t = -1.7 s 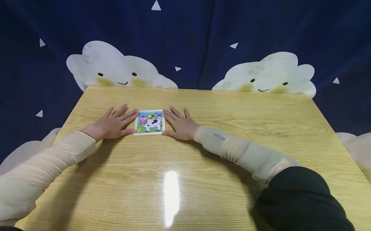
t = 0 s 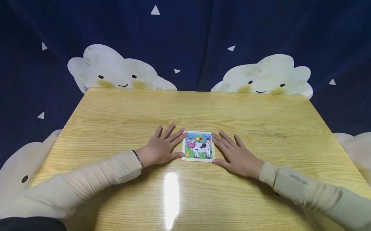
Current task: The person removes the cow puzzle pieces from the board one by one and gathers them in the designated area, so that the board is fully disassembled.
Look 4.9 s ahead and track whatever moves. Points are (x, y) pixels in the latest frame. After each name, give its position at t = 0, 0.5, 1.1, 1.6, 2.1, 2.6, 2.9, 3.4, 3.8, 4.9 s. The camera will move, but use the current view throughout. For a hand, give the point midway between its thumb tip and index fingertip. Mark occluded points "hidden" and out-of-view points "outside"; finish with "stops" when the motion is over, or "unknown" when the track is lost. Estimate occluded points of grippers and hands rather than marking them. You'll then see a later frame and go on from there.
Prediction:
white square puzzle board: (198, 146) (204, 154) stops
blue corner puzzle piece with cow's hat: (190, 138) (195, 145) (195, 145) (195, 145) (195, 145) (195, 144) (196, 143) (220, 138) (237, 139) (244, 141)
blue edge puzzle piece with balloons: (199, 137) (204, 145) stops
blue corner puzzle piece with cow's tail: (208, 139) (213, 146) stops
puzzle piece with pink cow snout: (190, 145) (195, 152) stops
white puzzle piece with cow's torso: (198, 145) (203, 153) stops
puzzle piece with black-spotted cow rump: (206, 146) (212, 154) stops
right hand: (213, 149) (220, 157) (223, 152) (205, 140) (195, 138) (194, 140) (196, 141) (219, 136) (237, 137) (241, 136)

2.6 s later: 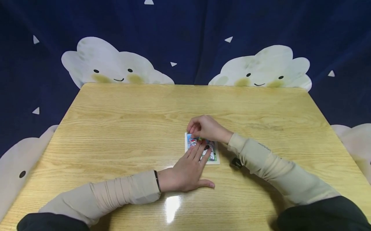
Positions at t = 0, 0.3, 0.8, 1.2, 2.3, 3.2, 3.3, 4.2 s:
blue corner puzzle piece with cow's hat: (192, 139) (193, 138) (217, 132) (234, 133) (241, 135) stops
right hand: (191, 135) (193, 135) (217, 130) (235, 131) (239, 130) (203, 135) stops

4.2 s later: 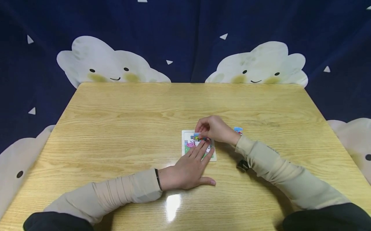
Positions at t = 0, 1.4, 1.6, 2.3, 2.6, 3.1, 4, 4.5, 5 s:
blue edge puzzle piece with balloons: (198, 135) (252, 130) (255, 131) (257, 131) stops
blue corner puzzle piece with cow's tail: (207, 136) (207, 136) (207, 136) (207, 136) (207, 136) (207, 136) (206, 135) (207, 134) (232, 132)
right hand: (199, 135) (254, 128) (257, 129) (259, 129) (251, 129) (221, 132) (207, 131) (207, 133) (233, 129)

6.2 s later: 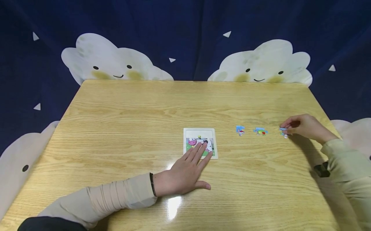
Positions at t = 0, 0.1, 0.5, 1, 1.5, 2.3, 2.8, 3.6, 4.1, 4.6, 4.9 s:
puzzle piece with pink cow snout: (191, 142) (191, 142) (191, 142) (191, 142) (191, 142) (192, 141) (200, 136) (241, 139) (243, 142) stops
right hand: (284, 129) (284, 129) (279, 128) (226, 134) (196, 137) (193, 141) (201, 136) (244, 137) (244, 140) (244, 138) (238, 137)

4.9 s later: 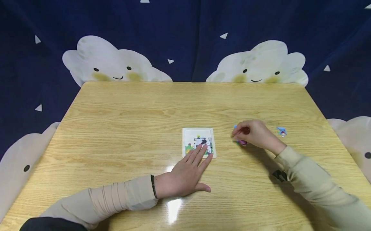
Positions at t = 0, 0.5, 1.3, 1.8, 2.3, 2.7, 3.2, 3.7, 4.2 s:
white puzzle piece with cow's torso: (198, 141) (198, 141) (198, 141) (198, 139) (199, 137) (203, 136) (232, 135) (256, 140) (262, 143)
right hand: (236, 136) (217, 135) (198, 137) (198, 134) (199, 135) (202, 135) (232, 130) (256, 134) (263, 139)

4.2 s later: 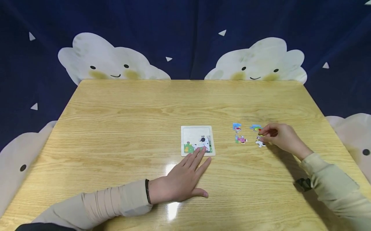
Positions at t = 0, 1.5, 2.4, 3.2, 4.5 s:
puzzle piece with black-spotted cow rump: (205, 140) (205, 139) (219, 136) (276, 137) (283, 144)
right hand: (262, 137) (209, 135) (221, 135) (278, 135) (278, 137)

